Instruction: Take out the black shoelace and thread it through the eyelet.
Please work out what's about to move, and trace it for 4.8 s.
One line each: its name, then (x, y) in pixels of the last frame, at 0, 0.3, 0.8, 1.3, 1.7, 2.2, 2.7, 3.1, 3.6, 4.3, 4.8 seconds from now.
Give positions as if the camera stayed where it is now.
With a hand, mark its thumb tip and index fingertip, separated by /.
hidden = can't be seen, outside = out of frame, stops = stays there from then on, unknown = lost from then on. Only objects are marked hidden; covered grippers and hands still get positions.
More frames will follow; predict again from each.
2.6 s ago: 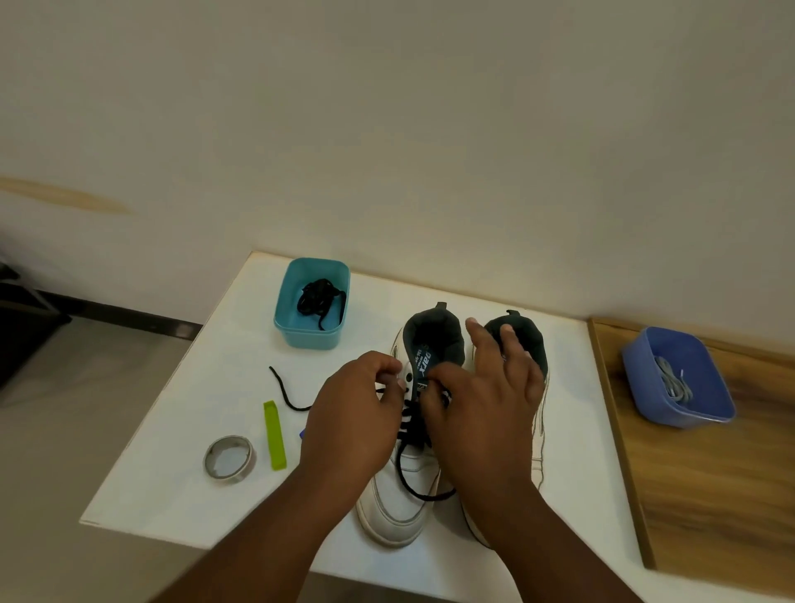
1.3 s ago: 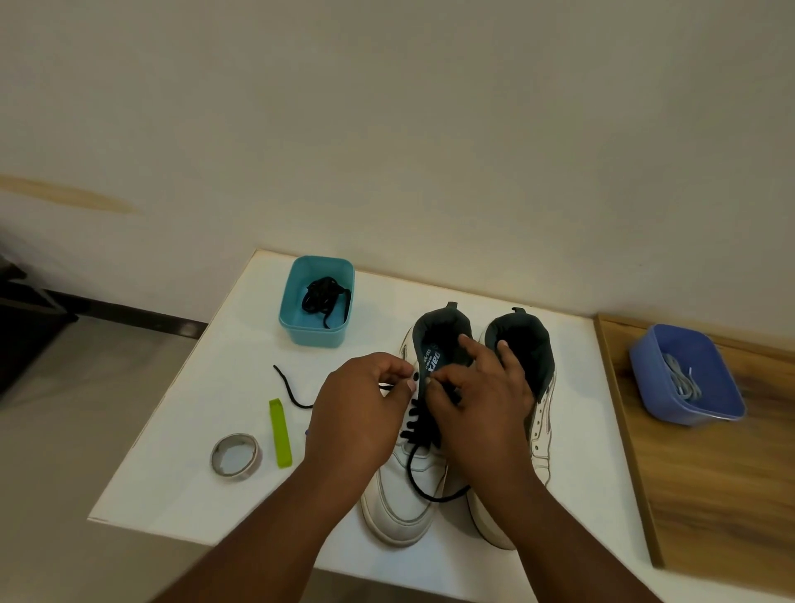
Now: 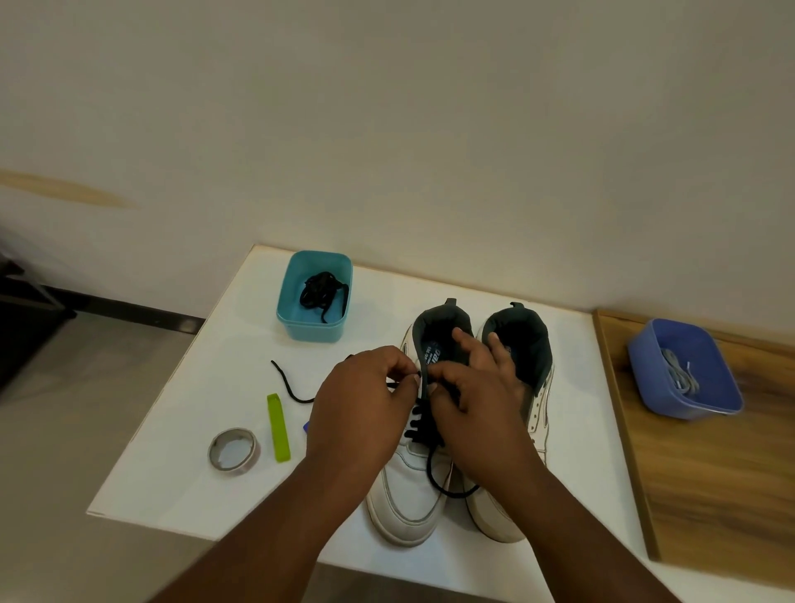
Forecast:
black shoelace: (424, 423) (424, 401) (431, 400) (430, 397) (433, 400) (407, 375) (404, 393) (424, 401) (423, 417) (431, 407) (441, 406)
white sneaker: (417, 441) (417, 441) (417, 441) (417, 441) (417, 441) (417, 441) (417, 441) (417, 441) (417, 441) (420, 435) (437, 436)
left hand: (412, 370)/(417, 370) (327, 313)/(332, 308) (384, 323)/(388, 330) (383, 388)/(389, 365) (433, 329)/(448, 359) (372, 304)/(409, 287) (338, 323)/(355, 322) (381, 355)/(347, 374) (420, 364)/(434, 367) (425, 367)/(427, 362) (431, 369)/(438, 365)
right hand: (433, 384)/(417, 374) (414, 390)/(430, 355) (405, 404)/(433, 353) (408, 405)/(431, 356) (406, 398)/(434, 334) (416, 382)/(432, 358) (424, 385)/(417, 390) (461, 366)/(463, 351) (436, 385)/(438, 357) (457, 392)/(440, 366) (460, 399)/(449, 370)

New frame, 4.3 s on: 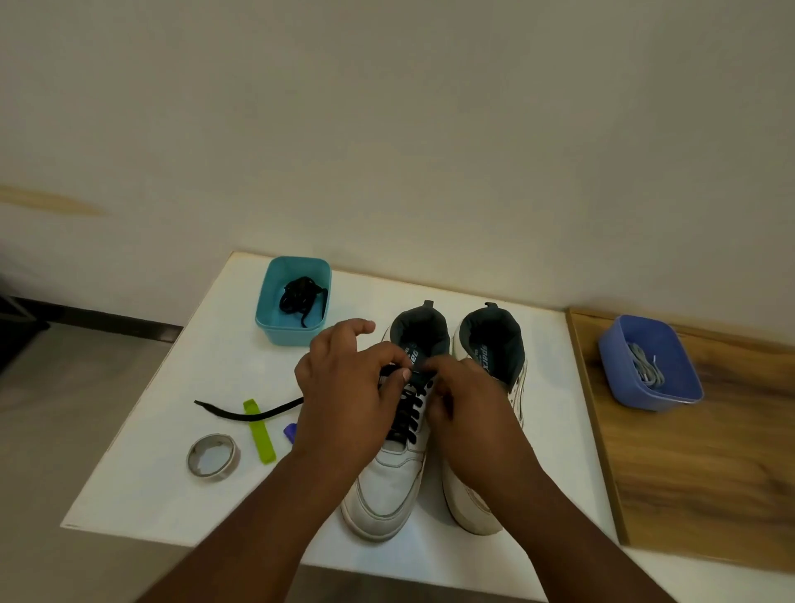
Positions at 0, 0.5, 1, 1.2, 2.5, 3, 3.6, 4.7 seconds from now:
left hand: (402, 367)/(404, 361) (408, 369)/(416, 365) (419, 371)/(425, 372) (419, 369)/(425, 370) (434, 399)/(383, 344) (421, 364)/(399, 400) (478, 476)/(487, 487) (419, 375)/(419, 385)
right hand: (434, 390)/(417, 365) (437, 396)/(425, 369) (438, 388)/(443, 372) (437, 385)/(437, 383) (561, 335)/(552, 339) (524, 334)/(546, 297) (413, 377)/(439, 411) (459, 358)/(450, 345)

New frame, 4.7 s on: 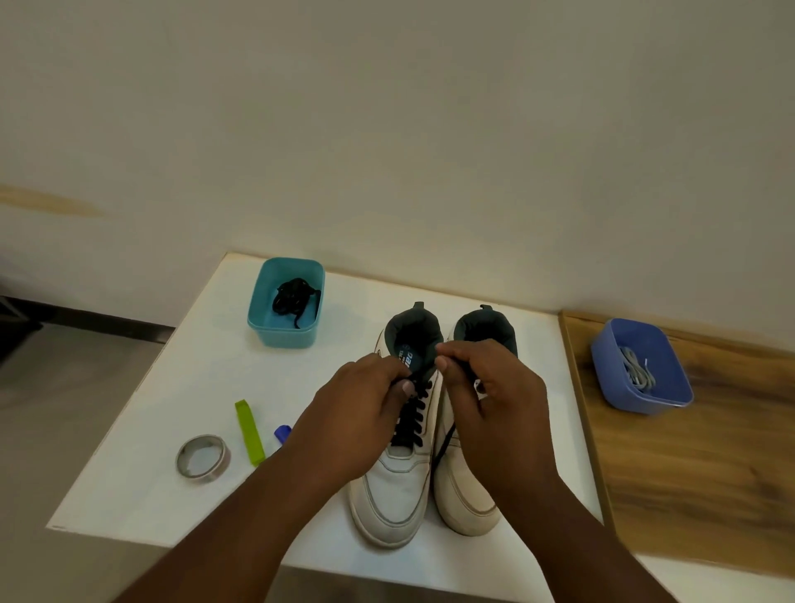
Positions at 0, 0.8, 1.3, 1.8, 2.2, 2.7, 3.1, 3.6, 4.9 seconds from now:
left hand: (410, 377)/(410, 386) (406, 369)/(407, 376) (405, 363)/(410, 378) (401, 364)/(403, 385) (405, 369)/(409, 386) (404, 369)/(410, 379) (379, 369)/(369, 397) (389, 368)/(414, 346) (403, 378)/(409, 355)
right hand: (449, 359)/(441, 346) (412, 390)/(410, 375) (416, 382)/(416, 374) (539, 325)/(523, 360) (418, 403)/(424, 386) (439, 375)/(440, 380) (478, 374)/(471, 391) (473, 359)/(471, 320) (425, 373)/(412, 372)

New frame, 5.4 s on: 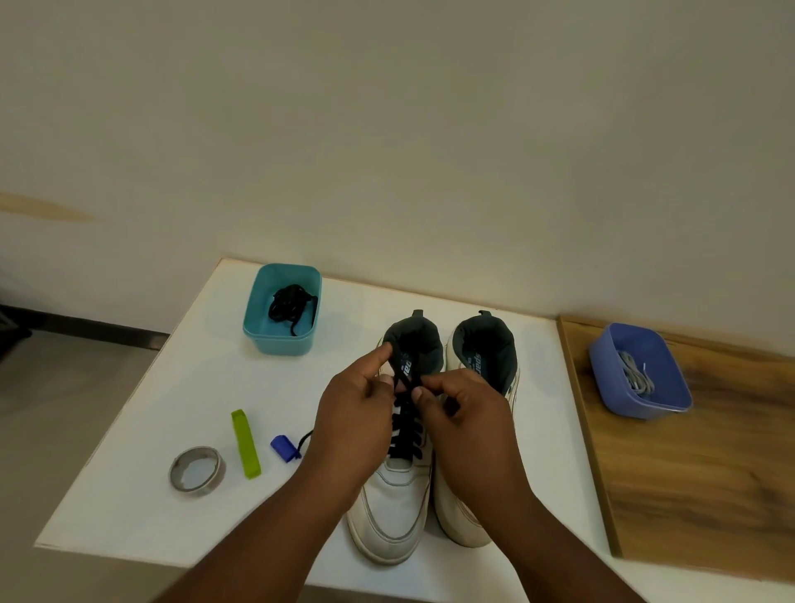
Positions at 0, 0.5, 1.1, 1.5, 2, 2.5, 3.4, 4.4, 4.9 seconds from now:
left hand: (384, 372)/(392, 338) (403, 371)/(401, 348) (392, 377)/(405, 369) (396, 368)/(407, 359) (396, 375)/(420, 364) (404, 389)/(414, 363) (412, 398)/(414, 377) (412, 375)/(422, 381) (406, 379)/(410, 393)
right hand: (422, 388)/(410, 384) (418, 389)/(408, 387) (447, 370)/(427, 371) (467, 361)/(448, 354) (457, 364)/(437, 368) (428, 389)/(411, 396) (432, 400)/(399, 386) (430, 394)/(429, 416) (428, 383)/(442, 397)

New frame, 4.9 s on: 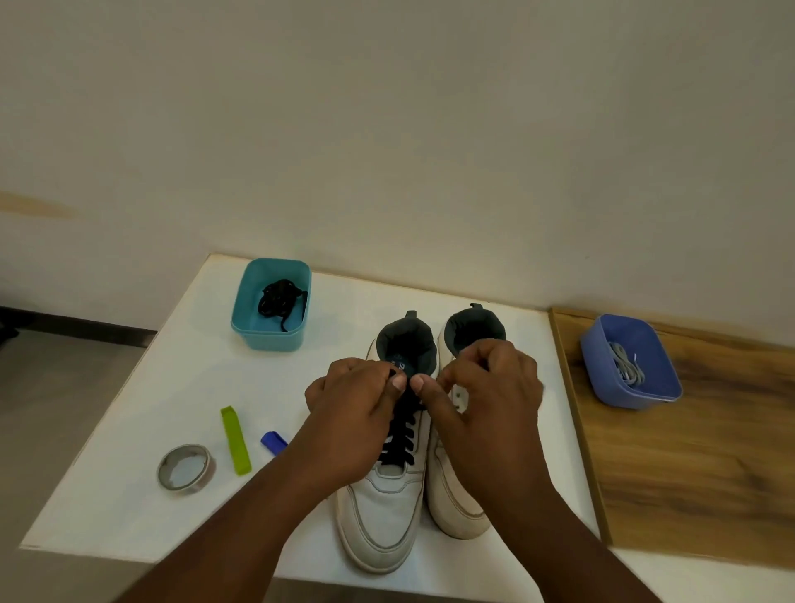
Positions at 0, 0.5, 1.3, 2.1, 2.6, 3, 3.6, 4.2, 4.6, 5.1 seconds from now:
left hand: (396, 373)/(401, 387) (384, 368)/(383, 382) (362, 366)/(361, 386) (363, 365)/(362, 378) (376, 368)/(371, 377) (385, 370)/(381, 375) (377, 372)/(385, 371) (350, 366)/(358, 379) (335, 378)/(349, 381) (348, 351)/(338, 309)
right hand: (418, 376)/(432, 391) (427, 418)/(428, 420) (440, 406)/(433, 420) (452, 438)/(469, 444) (408, 418)/(416, 429) (416, 414)/(417, 427) (418, 412)/(420, 428) (444, 411)/(446, 440) (447, 413)/(452, 445) (421, 387)/(430, 348)

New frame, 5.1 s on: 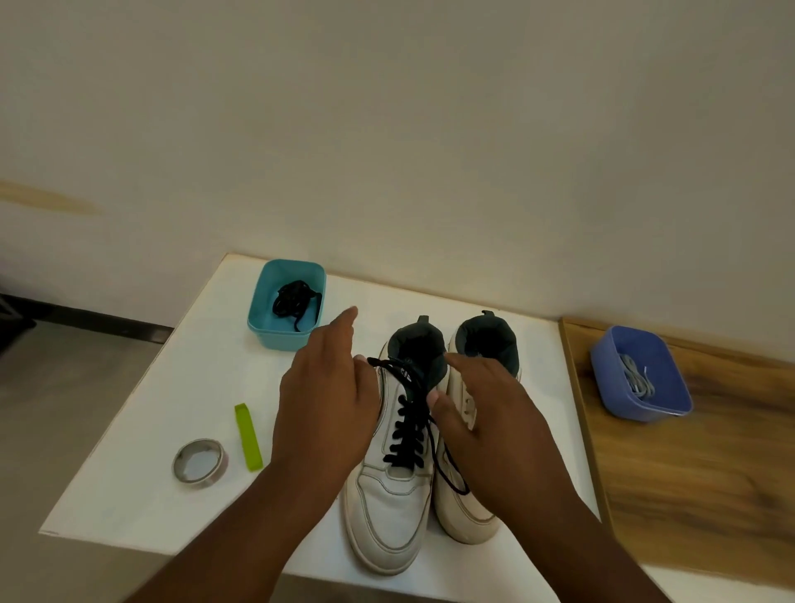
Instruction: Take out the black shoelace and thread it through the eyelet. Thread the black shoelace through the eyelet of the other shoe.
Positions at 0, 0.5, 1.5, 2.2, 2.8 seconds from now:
black shoelace: (412, 420) (408, 422) (403, 438) stops
left hand: (363, 353)/(354, 312) (390, 370)/(399, 336) (378, 359)/(315, 286) (280, 358)/(262, 284) (303, 409)/(286, 338)
right hand: (434, 391)/(443, 353) (411, 408)/(421, 373) (394, 385)/(443, 308) (295, 302)/(296, 250) (286, 294)/(279, 286)

